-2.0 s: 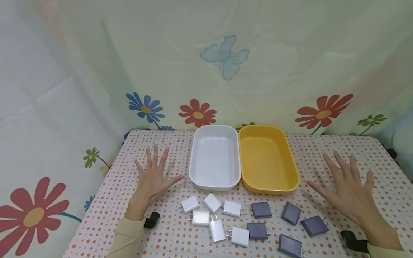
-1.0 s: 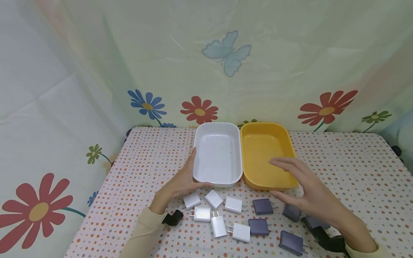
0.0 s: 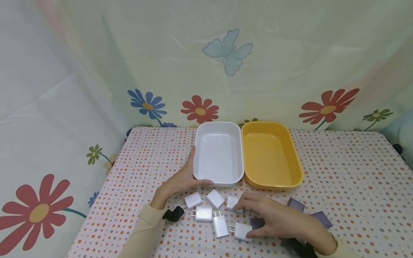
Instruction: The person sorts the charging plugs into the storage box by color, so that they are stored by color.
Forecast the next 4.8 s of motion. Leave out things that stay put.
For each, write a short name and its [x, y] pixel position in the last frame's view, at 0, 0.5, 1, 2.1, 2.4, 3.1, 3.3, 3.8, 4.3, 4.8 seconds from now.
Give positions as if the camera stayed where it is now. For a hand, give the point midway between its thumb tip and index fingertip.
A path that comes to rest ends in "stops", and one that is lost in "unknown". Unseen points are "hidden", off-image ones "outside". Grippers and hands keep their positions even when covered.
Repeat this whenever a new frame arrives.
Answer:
white charging plug: [243, 231] [243, 231] [243, 230] [246, 213] [245, 189] [221, 156] [211, 159] [207, 170] stops
right hand: [246, 225] [246, 234] [247, 234] [249, 218] [248, 192] [228, 159] [218, 161] [215, 171] [215, 171] [215, 166]

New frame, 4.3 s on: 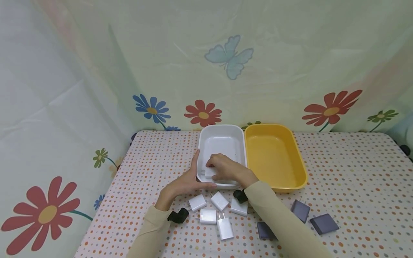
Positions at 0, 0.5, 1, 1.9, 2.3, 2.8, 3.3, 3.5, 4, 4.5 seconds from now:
white charging plug: [239, 206] [239, 206] [239, 206] [239, 206] [239, 207] [240, 207] [240, 207] [239, 207] [243, 189] [230, 158]
right hand: [219, 174] [219, 168] [239, 175] [246, 209] [246, 210] [246, 211] [245, 211] [245, 211] [249, 191] [237, 159]

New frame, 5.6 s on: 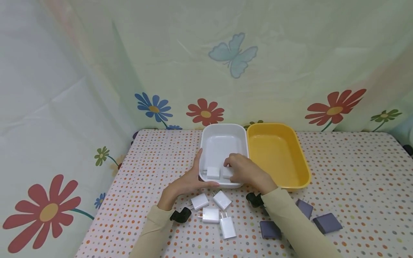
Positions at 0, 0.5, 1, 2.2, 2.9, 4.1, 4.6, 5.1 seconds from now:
white charging plug: [210, 215] [210, 215] [210, 215] [210, 215] [210, 215] [210, 214] [226, 163] [216, 147]
right hand: [237, 173] [238, 172] [235, 167] [215, 214] [217, 216] [217, 216] [230, 166] [222, 148]

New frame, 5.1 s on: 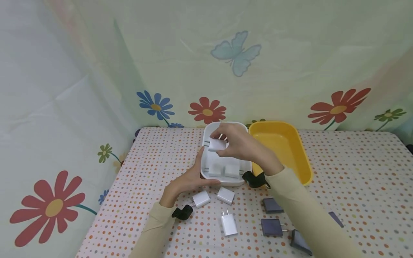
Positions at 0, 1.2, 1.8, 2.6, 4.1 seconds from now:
white charging plug: [217, 145] [214, 154] [213, 152] [214, 157] [217, 158]
right hand: [224, 146] [221, 155] [222, 153] [222, 158] [208, 205]

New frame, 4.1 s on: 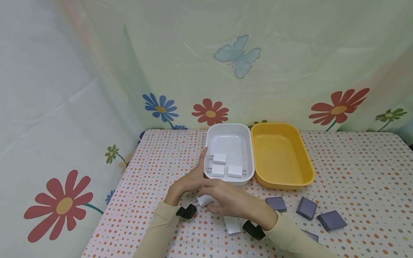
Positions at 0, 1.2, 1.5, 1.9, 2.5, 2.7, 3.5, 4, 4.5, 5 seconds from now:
white charging plug: [205, 200] [206, 207] [205, 210] [208, 212] [224, 194] [228, 168] [234, 153] [236, 157] stops
right hand: [211, 203] [213, 207] [214, 210] [216, 213] [228, 196] [233, 172] [240, 154] [244, 157] stops

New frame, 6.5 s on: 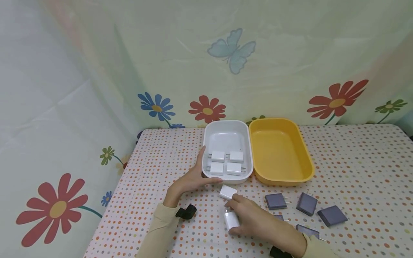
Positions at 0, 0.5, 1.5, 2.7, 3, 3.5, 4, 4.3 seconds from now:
white charging plug: [232, 221] [230, 217] [232, 215] [231, 156] [222, 138] [219, 141] [220, 146] [220, 146]
right hand: [236, 222] [235, 219] [236, 218] [238, 158] [230, 140] [227, 142] [227, 146] [227, 146]

